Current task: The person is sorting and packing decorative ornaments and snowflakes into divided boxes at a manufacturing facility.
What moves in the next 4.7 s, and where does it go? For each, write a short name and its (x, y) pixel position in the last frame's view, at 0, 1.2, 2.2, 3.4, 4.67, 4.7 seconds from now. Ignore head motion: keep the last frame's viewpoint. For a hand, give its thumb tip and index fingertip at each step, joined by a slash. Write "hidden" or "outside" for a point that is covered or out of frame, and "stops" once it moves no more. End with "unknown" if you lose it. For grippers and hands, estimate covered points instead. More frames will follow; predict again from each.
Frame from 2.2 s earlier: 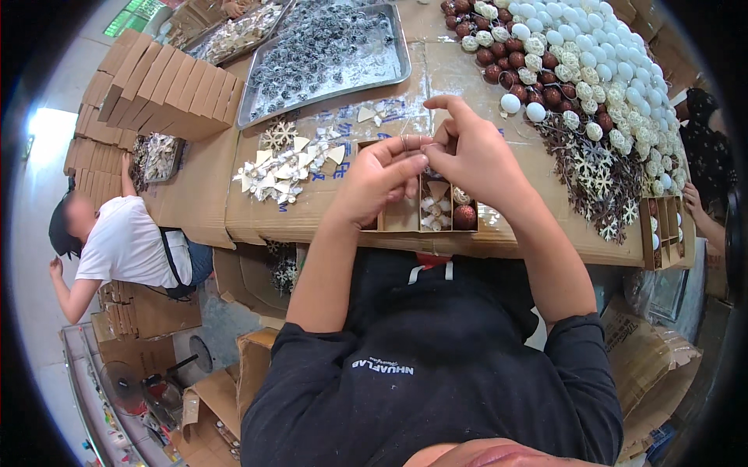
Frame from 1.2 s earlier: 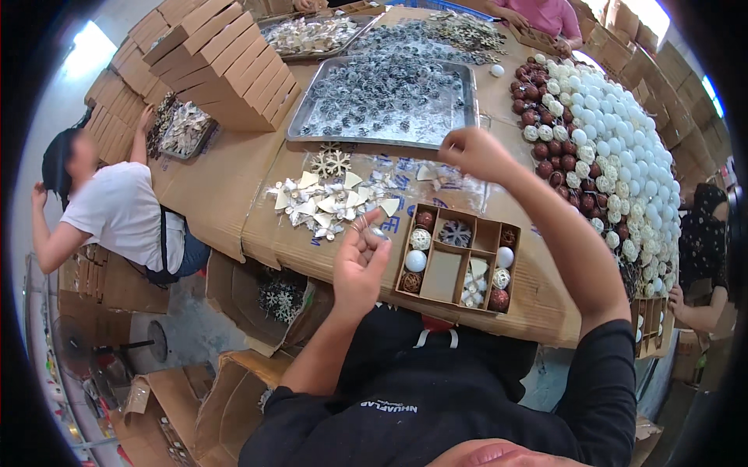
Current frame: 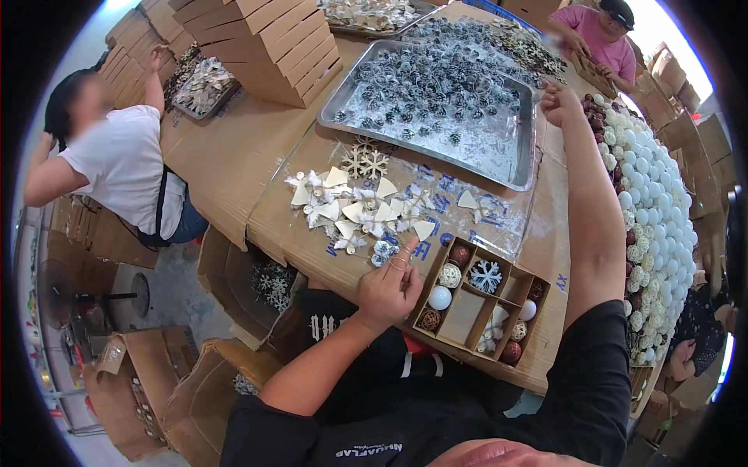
bunch of frosted pinecone ornaments: (383, 251) hidden (532, 351) (524, 356) (471, 396) (478, 403)
left hand: (413, 270)/(413, 238) (421, 270)/(426, 263) (558, 333)/(548, 312) (545, 332)/(539, 310) (503, 397)/(496, 406) (508, 396)/(500, 407)
right hand: (551, 76)/(545, 77) (522, 188)/(522, 187) (586, 333)/(585, 313) (542, 335)/(544, 315) (535, 372)/(519, 362) (540, 371)/(523, 358)

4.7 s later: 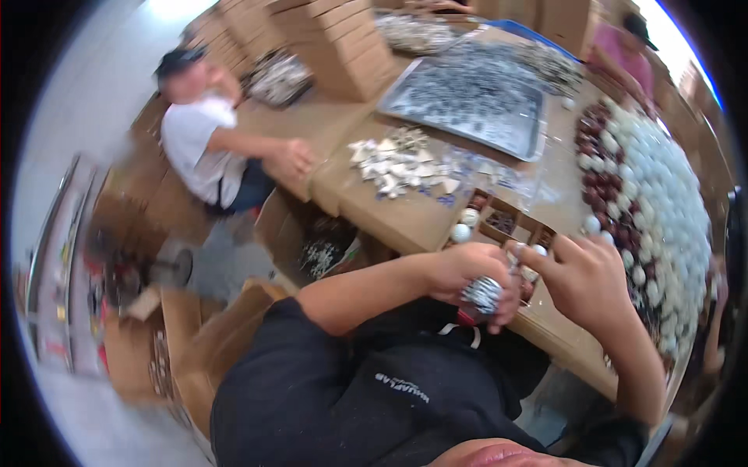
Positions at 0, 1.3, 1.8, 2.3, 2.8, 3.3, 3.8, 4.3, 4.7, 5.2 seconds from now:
bunch of frosted pinecone ornaments: (482, 294) (456, 340) (436, 335) (530, 317) (512, 293) (518, 276) hidden hidden hidden (521, 232)
left hand: (508, 287)/(503, 304) (478, 326)/(473, 346) (464, 322)/(446, 338) (525, 309)/(532, 305) (519, 284)/(516, 281) (515, 274)/(538, 239) (497, 238)/(497, 204) (483, 255)/(491, 236) (483, 254)/(487, 240) (476, 254)/(478, 248)
right hand: (538, 272)/(518, 252) (490, 349)/(495, 341) (499, 374)/(497, 351) (555, 274)/(511, 264) (537, 258)/(515, 251) (547, 255)/(525, 249) (523, 203)/(525, 216) (504, 223)/(519, 203) (481, 226)/(521, 194) (554, 254)/(583, 225)

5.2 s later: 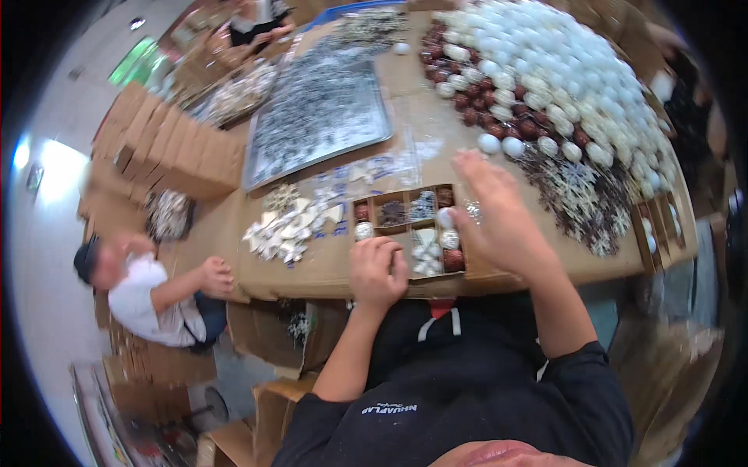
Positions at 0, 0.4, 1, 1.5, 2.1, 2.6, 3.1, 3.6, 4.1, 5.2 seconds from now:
divided cardboard box with balls, snowflakes and angels: (408, 233) (408, 233) (408, 233) (408, 233) (408, 233) (408, 233) (408, 233) (357, 266) (216, 323) (133, 124)
divided cardboard box with ball ornaments: (660, 229) (660, 229) (675, 226) (426, 236) (219, 247) (211, 238) hidden hidden hidden hidden
bunch of frosted pinecone ornaments: (423, 207) (423, 207) (423, 207) (423, 207) (423, 207) (423, 207) (423, 207) (364, 227) (200, 296) hidden
left hand: (399, 254)/(397, 248) (396, 255)/(397, 249) (371, 263)/(375, 257) (386, 287)/(382, 256) (218, 276)/(231, 275) (235, 242)/(223, 241) (432, 283)/(429, 250) (367, 323)/(363, 316) (241, 355)/(238, 353) (116, 155)/(112, 148)
right hand: (460, 210)/(472, 159) (669, 254)/(671, 267) (680, 263)/(679, 271) (487, 246)/(492, 243) (476, 214)/(478, 217) (468, 217)/(473, 218) (471, 217)/(473, 192) (489, 204)/(487, 185) (464, 217)/(461, 204) (429, 286)/(447, 247)

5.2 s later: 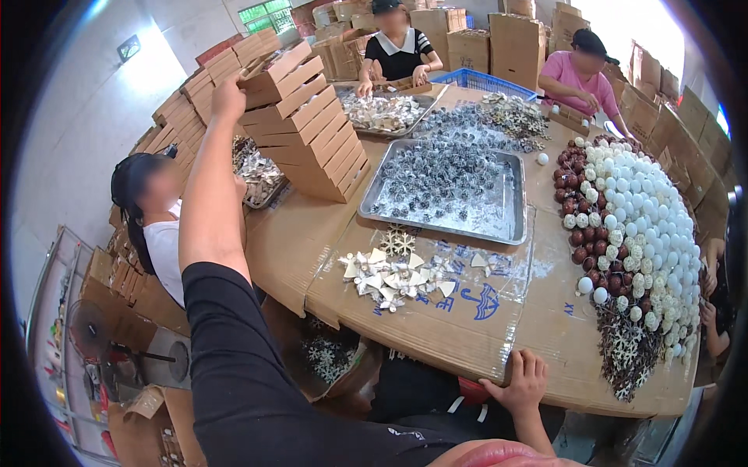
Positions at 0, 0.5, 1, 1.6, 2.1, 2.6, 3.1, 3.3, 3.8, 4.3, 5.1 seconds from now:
left hand: (245, 89)/(244, 79) (285, 118)/(281, 108) (473, 337)/(464, 340) (482, 348)/(478, 347) (458, 369)/(459, 354) unknown
right hand: (486, 379)/(518, 354) (486, 377)/(513, 357) (493, 370)/(509, 356) (505, 369)/(514, 355) (503, 370)/(512, 358) (497, 368)/(506, 361) (495, 370)/(504, 362) (493, 371)/(503, 362) (496, 370)/(506, 362) (495, 370)/(505, 361) (653, 407)/(654, 409)

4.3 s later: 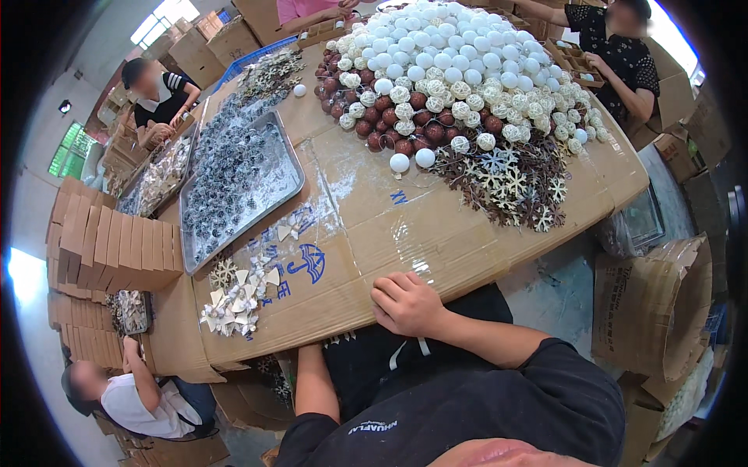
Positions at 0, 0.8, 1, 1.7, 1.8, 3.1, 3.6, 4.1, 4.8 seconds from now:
divided cardboard box with ball ornaments: (579, 64) (579, 64) (627, 175) (619, 182) (625, 176) (338, 258) (338, 263) (352, 277) (357, 281)
right hand: (378, 307)/(378, 294) (604, 206)/(607, 206) (634, 198)/(622, 208) (632, 202)/(625, 204) (635, 202)/(627, 204) (372, 233)/(366, 216) (373, 223)/(355, 221) (381, 237)/(365, 236) (369, 233)/(349, 236)

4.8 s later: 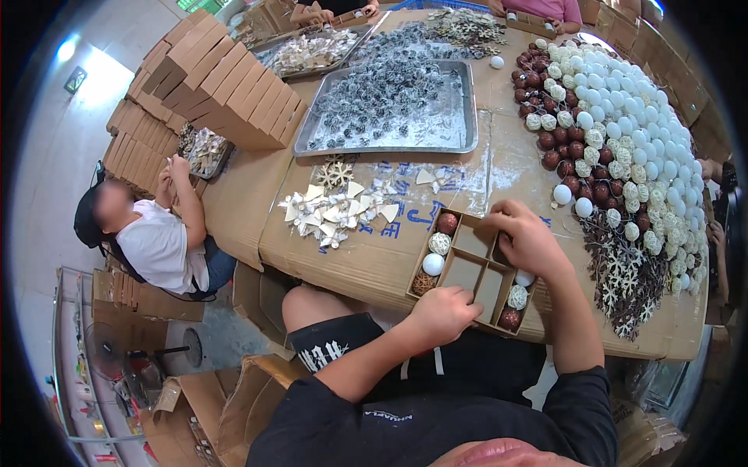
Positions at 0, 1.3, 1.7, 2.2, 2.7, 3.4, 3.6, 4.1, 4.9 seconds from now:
white wooden angel ornament: hidden (321, 200) (404, 215) (474, 302) (478, 272) (452, 318) (456, 324) (487, 295) (500, 299)
left hand: (468, 321)/(469, 314) (299, 180)/(307, 181) (396, 211)/(407, 183) (460, 288)/(478, 252) (468, 317)/(474, 270) (449, 301)/(467, 286) (455, 308)/(474, 290) (474, 320)/(488, 276) (484, 318)/(484, 308)
right hand: (504, 235)/(487, 225) (510, 196)/(511, 192) (517, 196)/(516, 192) (467, 276)/(465, 261) (486, 291)/(485, 305) (451, 348)/(459, 335) (464, 346)/(465, 334) (506, 300)/(512, 296) (504, 284)/(507, 281)

